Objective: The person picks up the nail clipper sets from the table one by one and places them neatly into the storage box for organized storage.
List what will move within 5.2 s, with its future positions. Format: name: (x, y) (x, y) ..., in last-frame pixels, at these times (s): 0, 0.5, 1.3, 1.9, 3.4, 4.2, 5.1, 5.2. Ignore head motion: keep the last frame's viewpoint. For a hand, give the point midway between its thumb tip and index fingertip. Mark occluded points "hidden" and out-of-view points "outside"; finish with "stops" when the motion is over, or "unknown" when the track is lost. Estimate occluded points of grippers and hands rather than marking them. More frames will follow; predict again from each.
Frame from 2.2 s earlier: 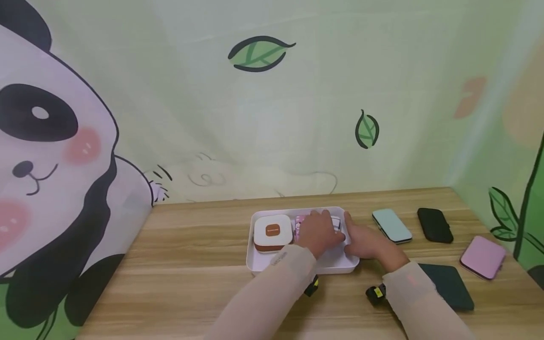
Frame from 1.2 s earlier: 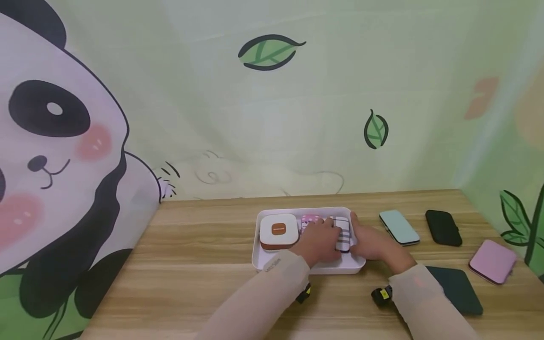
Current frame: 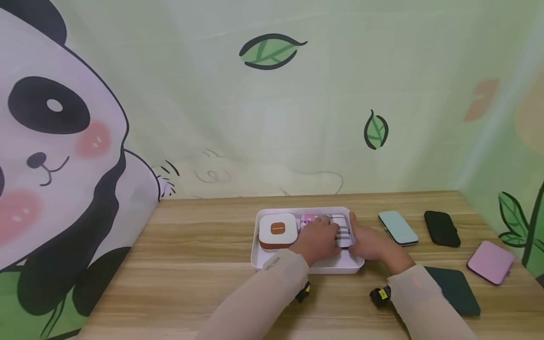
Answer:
left hand: (329, 234) (326, 227) (297, 198) (286, 201) (284, 232) (286, 232) (268, 202) (267, 200)
right hand: (341, 225) (341, 225) (341, 225) (341, 225) (339, 225) (334, 236) (335, 231) (335, 230)

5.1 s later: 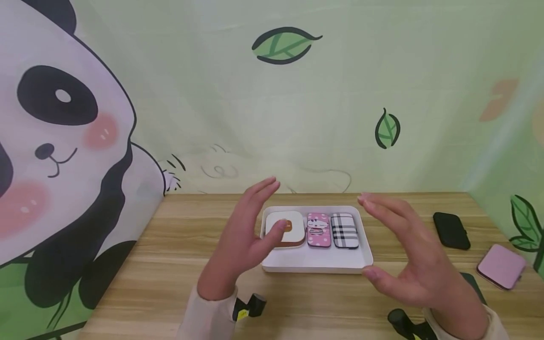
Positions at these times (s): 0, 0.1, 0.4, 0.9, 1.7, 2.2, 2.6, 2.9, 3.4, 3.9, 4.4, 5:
large dark green nail clipper case: (469, 286) (469, 286) (469, 286) (469, 286) (469, 286) (469, 286) (469, 286) (469, 286) (469, 286) (469, 286) (469, 286) (442, 291)
left hand: (280, 200) (279, 197) (275, 195) (265, 200) (266, 216) stops
right hand: (354, 232) (354, 231) (354, 228) (354, 226) (352, 225) (349, 224) (345, 223) (342, 220) (356, 221) (382, 234) (400, 264) (416, 281)

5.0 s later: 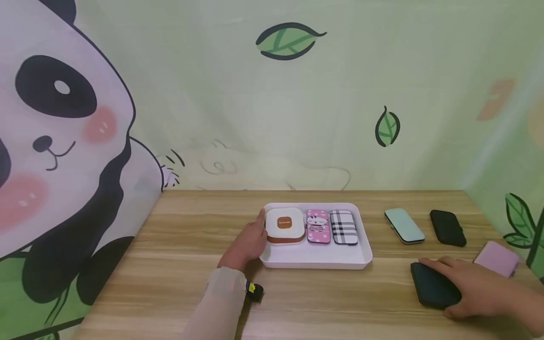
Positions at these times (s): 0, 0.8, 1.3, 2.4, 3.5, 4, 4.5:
large dark green nail clipper case: (445, 284) (420, 262) (387, 239) (314, 217) (287, 220) stops
right hand: (414, 277) (390, 254) (363, 233) (300, 214) (275, 217) (273, 218) (278, 214)

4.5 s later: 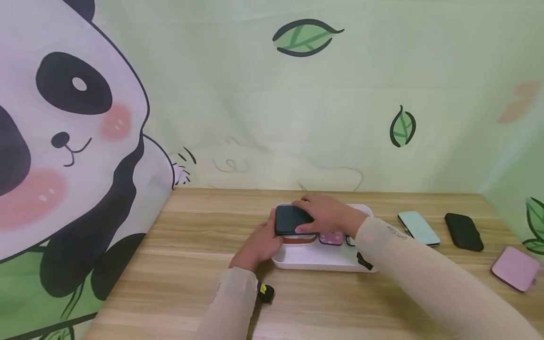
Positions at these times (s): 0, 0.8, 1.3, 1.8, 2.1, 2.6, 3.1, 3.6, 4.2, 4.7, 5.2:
mint green nail clipper case: (418, 229) (418, 229) (418, 229) (418, 229) (426, 226) (424, 226) (423, 226) (422, 225) (423, 225) (421, 224) (396, 204)
right hand: (289, 214) (336, 198) (372, 201) (393, 207) (395, 214) (396, 221) (396, 221) (396, 221) (396, 220) (397, 218) (376, 201)

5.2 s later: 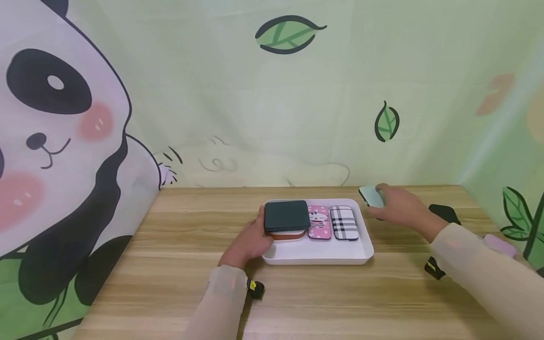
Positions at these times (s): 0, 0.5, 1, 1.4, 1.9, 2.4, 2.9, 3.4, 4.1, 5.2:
mint green nail clipper case: (377, 201) (351, 200) (340, 202) (331, 206) (323, 214) (320, 217) stops
right hand: (362, 196) (341, 196) (329, 198) (323, 200) (316, 209) (312, 212) (313, 221) (313, 220) (314, 221) (356, 197)

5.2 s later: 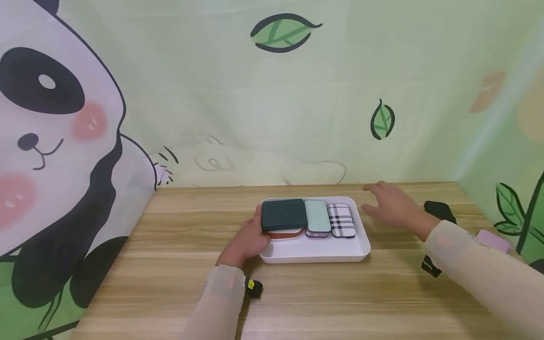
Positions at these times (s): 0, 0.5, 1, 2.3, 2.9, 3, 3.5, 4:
small black nail clipper case: (441, 214) (441, 214) (441, 217) (437, 215) (405, 203) (397, 202) (371, 201) (347, 208)
right hand: (353, 195) (395, 196) (418, 205) (415, 207) (385, 197) (379, 197) (354, 195) (335, 202)

